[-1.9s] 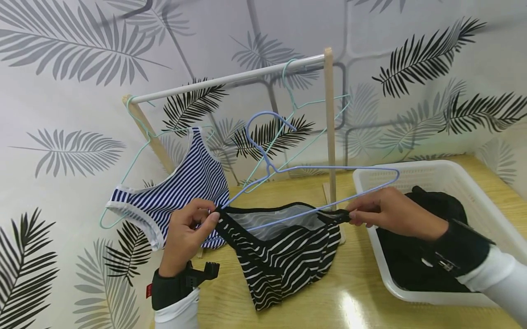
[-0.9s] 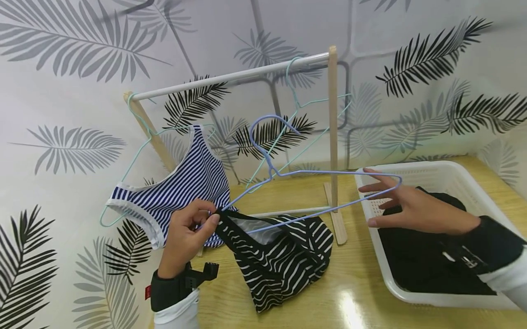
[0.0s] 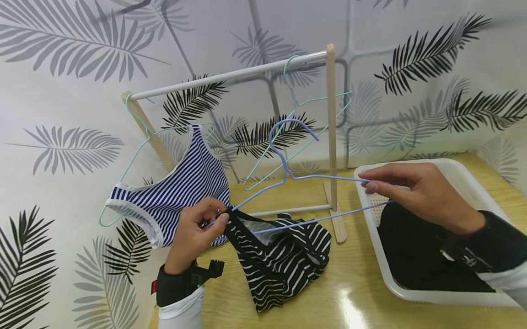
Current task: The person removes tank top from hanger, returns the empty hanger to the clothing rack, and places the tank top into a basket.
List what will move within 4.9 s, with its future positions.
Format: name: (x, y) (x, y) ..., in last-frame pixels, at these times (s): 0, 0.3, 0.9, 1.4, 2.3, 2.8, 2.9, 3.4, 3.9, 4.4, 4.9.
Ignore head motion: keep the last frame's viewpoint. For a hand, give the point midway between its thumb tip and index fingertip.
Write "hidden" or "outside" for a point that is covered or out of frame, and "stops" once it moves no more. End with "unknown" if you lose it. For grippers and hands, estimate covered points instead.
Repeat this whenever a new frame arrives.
blue wire hanger: (289, 178) (291, 179) (294, 179) (317, 167) (340, 150) (338, 151) (337, 151) (332, 156) (318, 169) (315, 171) (311, 171)
left hand: (232, 212) (232, 211) (232, 209) (223, 206) (246, 212) (269, 223) (265, 220) (235, 203) (247, 197) (253, 201) (247, 201)
right hand: (361, 181) (365, 185) (371, 183) (392, 175) (411, 165) (410, 166) (410, 166) (404, 169) (392, 175) (388, 177) (383, 176)

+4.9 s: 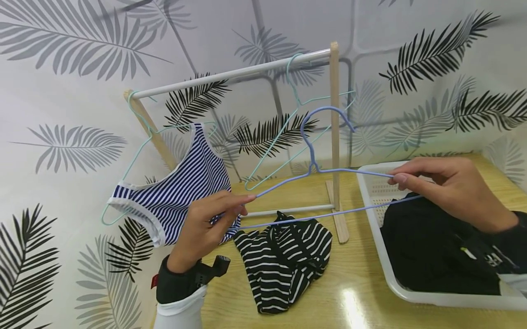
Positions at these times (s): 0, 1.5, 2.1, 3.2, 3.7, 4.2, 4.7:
blue wire hanger: (315, 171) (195, 119) (177, 113) (235, 104) (247, 110) (251, 113) (253, 111)
left hand: (250, 201) (161, 180) (151, 173) (208, 150) (218, 151) (224, 156) (223, 161)
right hand: (388, 176) (375, 187) (376, 188) (376, 195) unknown

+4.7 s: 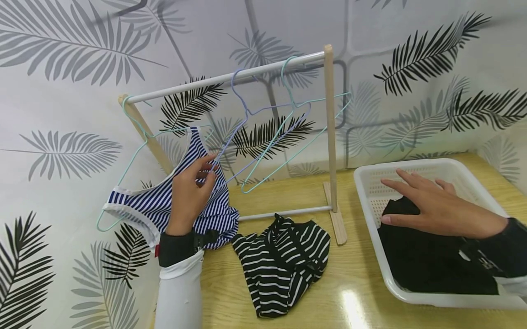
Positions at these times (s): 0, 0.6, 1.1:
left hand: (219, 164) (224, 167) (266, 201)

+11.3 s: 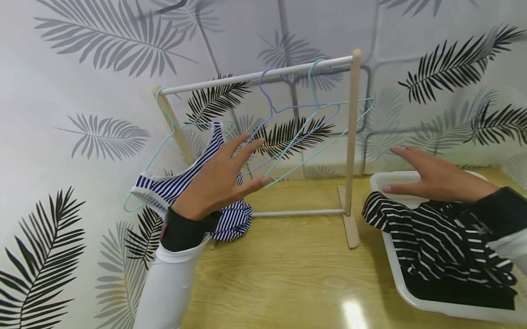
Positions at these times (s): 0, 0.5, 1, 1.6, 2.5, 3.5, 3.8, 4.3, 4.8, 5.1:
navy and white striped garment: (181, 183) (181, 183) (181, 183) (209, 190) (212, 188) (212, 180) (207, 186) (199, 202) (192, 211) (202, 223)
mint green wire hanger: (176, 129) (176, 129) (176, 129) (179, 130) (181, 128) (172, 109) (160, 109) (141, 118) (135, 130) (157, 139)
left hand: (266, 160) (185, 142) (164, 160) (160, 169) (160, 165) (147, 156) (134, 159) (108, 170) (95, 180) (109, 180)
right hand: (381, 168) (368, 157) (353, 145) (347, 140) stops

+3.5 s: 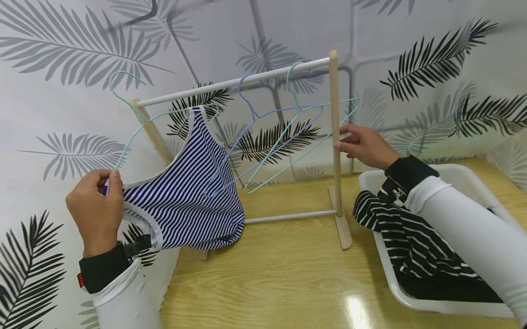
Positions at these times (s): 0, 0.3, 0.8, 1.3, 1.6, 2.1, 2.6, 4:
navy and white striped garment: (188, 195) (181, 202) (170, 220) (163, 231) (175, 244) (188, 247) (225, 254) (275, 253)
mint green wire hanger: (146, 122) (131, 123) (108, 134) (102, 147) (126, 155) (165, 164) (220, 180) (273, 184)
left hand: (125, 171) (109, 176) (78, 189) (65, 202) (79, 201) (116, 197) (165, 199) (226, 205)

